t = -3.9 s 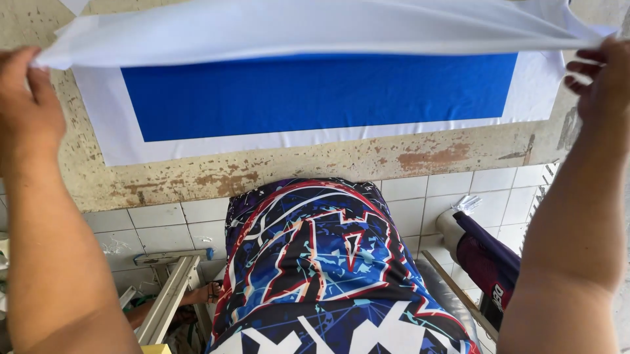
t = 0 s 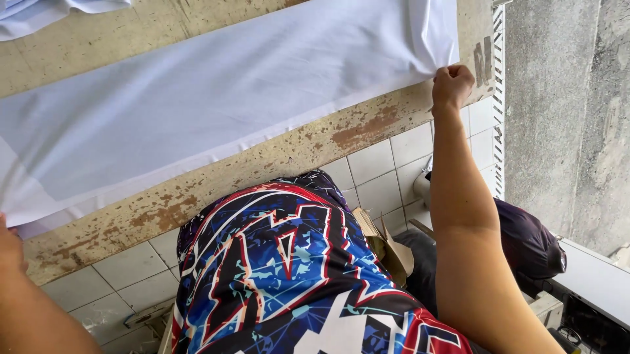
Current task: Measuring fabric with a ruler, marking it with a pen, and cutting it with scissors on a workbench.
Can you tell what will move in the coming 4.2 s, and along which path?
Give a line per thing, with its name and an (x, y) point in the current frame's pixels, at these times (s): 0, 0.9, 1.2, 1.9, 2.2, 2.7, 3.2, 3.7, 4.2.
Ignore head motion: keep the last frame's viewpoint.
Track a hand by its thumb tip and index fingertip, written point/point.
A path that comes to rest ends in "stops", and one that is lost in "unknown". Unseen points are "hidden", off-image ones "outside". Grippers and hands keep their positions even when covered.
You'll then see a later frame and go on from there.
white fabric panel with blue print: (231, 113) (228, 96) (233, 104) (221, 111) (228, 105) (228, 105) (228, 105) (228, 105) (207, 132)
black tailor's scissors: hidden outside outside outside outside outside (268, 192) (122, 285) (67, 261)
left hand: outside (95, 143)/(49, 125) (90, 141)/(18, 103) (80, 133)/(4, 107) (161, 159)/(92, 131) (221, 187)/(179, 157) (58, 203)/(28, 190) (19, 246)/outside (6, 237)/outside
right hand: (445, 79)/(444, 76) (390, 58)/(408, 45) (404, 59)/(431, 38) outside outside (406, 24)/(425, 30) (285, 221)/(289, 216) (138, 308)/(162, 307) (60, 294)/(89, 294)

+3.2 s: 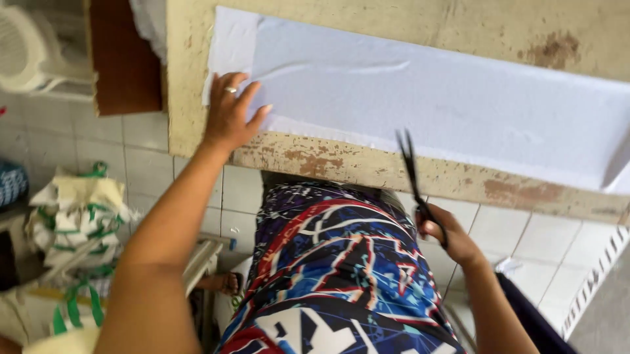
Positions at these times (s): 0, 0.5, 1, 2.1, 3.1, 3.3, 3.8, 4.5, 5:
white fabric panel with blue print: (423, 103) (423, 103) (369, 117) (391, 104) (414, 107) stops
black tailor's scissors: (418, 192) (266, 191) (234, 150) (224, 87) (463, 154) (555, 229) (599, 215) outside outside
white fabric offcut: hidden hidden hidden hidden (251, 114) (332, 160) hidden hidden hidden
left hand: (267, 105)/(259, 84) (216, 119)/(213, 106) (215, 109)/(213, 106) (215, 107)/(215, 107) (275, 148)/(271, 147) (351, 193)/(348, 186) (503, 196)/(532, 175) (504, 195)/(526, 169) (514, 197)/(531, 170)
right hand: (420, 224)/(414, 223) (271, 217)/(279, 229) (219, 171)/(229, 184) (212, 104)/(228, 133) (433, 182)/(436, 197) (526, 246)/(517, 260) (563, 232)/(563, 246) (600, 201)/(596, 222) (606, 170)/(607, 192)

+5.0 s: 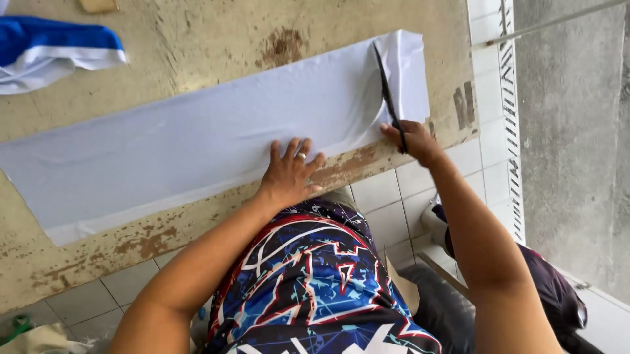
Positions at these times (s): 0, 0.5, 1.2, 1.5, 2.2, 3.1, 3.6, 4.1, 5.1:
white fabric panel with blue print: (222, 140) (222, 140) (210, 141) (210, 144) (237, 135) (202, 146) (192, 149) stops
black tailor's scissors: (389, 100) (389, 83) (448, 41) (436, 43) stops
left hand: (318, 189)/(320, 158) (321, 184)/(323, 154) (351, 69)/(351, 51) (347, 46)/(355, 38) (377, 38)/(386, 40) (71, 135)/(35, 150) (50, 141)/(62, 137) (44, 142)/(46, 135) (52, 142)/(46, 144)
right hand: (380, 126)/(394, 141) (380, 111)/(395, 128) (430, 71)/(450, 84) (412, 90)/(420, 88) (418, 117)/(421, 118) (138, 220)/(130, 218) (112, 223)/(101, 222) (105, 220)/(96, 217) (135, 216)/(138, 209)

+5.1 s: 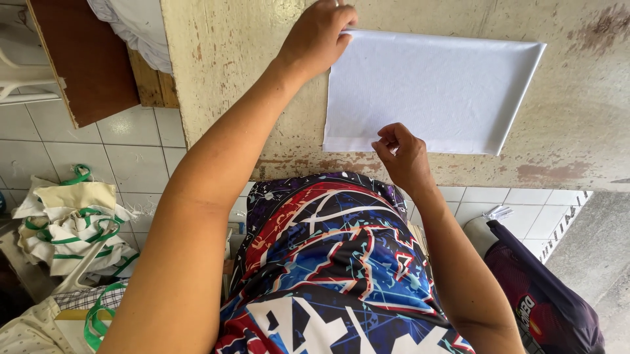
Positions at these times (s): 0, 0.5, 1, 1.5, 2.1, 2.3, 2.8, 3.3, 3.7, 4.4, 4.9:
white fabric panel with blue print: (428, 93) (421, 94) (407, 90) (385, 91) (382, 91) (380, 92) (382, 87) stops
wooden ruler: hidden hidden hidden hidden outside outside outside outside (601, 16) (541, 116) (540, 119)
left hand: (341, 34)/(343, 36) (348, 32)/(340, 37) (336, 26)/(342, 30) (455, 96)/(444, 47) (461, 93)/(451, 45) (462, 93)/(452, 45) (467, 106)/(458, 54) (340, 198)/(320, 200) (390, 165)/(381, 160) (416, 193)/(409, 190) (392, 215)/(387, 205)
right hand: (377, 145)/(382, 140) (408, 122)/(413, 115) (517, 101)/(531, 77) (523, 66)/(528, 60) (538, 65)/(533, 46) (548, 59)/(542, 39) (560, 76)/(571, 42) outside (576, 75)/(582, 69) (548, 166)/(551, 161) (479, 220)/(479, 210)

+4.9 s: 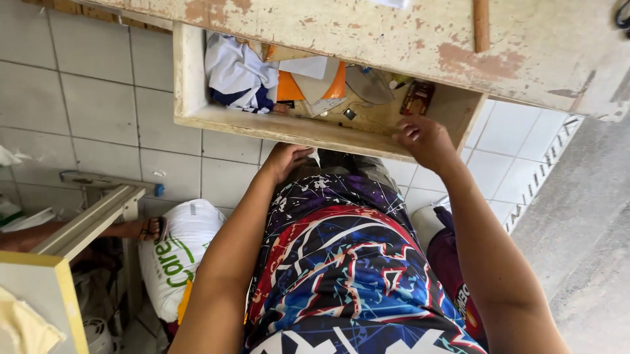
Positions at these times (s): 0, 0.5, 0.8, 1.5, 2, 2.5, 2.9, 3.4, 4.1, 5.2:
wooden ruler: (481, 26) (481, 26) (481, 26) outside outside outside outside outside outside outside
wooden drawer: (320, 98) (331, 105) (331, 105) hidden hidden hidden hidden hidden hidden hidden
clear ballpoint pen: hidden hidden hidden outside outside outside outside (196, 0) outside outside
left hand: (305, 146)/(304, 138) (242, 178)/(237, 174) (249, 158)/(237, 152) (286, 73)/(282, 64) outside outside outside outside outside outside
right hand: (397, 138)/(399, 127) (321, 124)/(318, 124) (338, 131)/(336, 132) (468, 2)/outside (465, 8)/outside outside outside outside outside outside

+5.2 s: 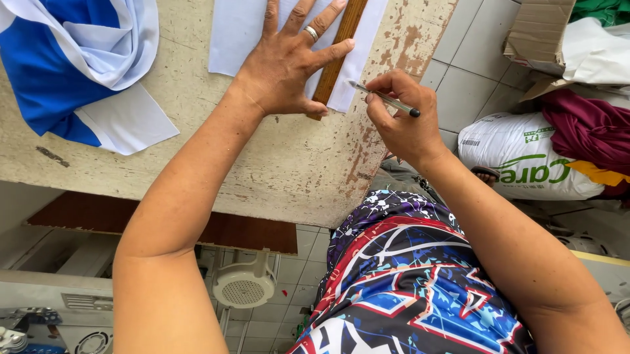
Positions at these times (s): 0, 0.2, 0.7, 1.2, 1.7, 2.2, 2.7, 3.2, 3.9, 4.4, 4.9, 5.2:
wooden ruler: (337, 54) (360, 17) (360, 17) (360, 17) (360, 17) (349, 26) (344, 35) (341, 41) stops
clear ballpoint pen: (386, 98) (410, 102) (408, 123) (406, 142) (405, 109) (343, 114) (356, 91) (411, 78) (380, 95) outside (436, 3) (428, 17)
left hand: (321, 116)/(352, 42) (365, 124)/(371, 59) (378, 129)/(371, 127) (395, 149)/(385, 148) (376, 105)/(370, 48) (324, 114)/(358, 44) (323, 121)/(361, 30) (321, 109)/(358, 19) stops
right hand: (374, 94)/(367, 92) (386, 102)/(386, 92) (478, 92)/(466, 99) (417, 146)/(410, 143) (414, 123)/(412, 122) (369, 116)/(343, 89) (368, 101)/(360, 100) (376, 74)/(371, 70) (350, 98)/(349, 93) outside unknown

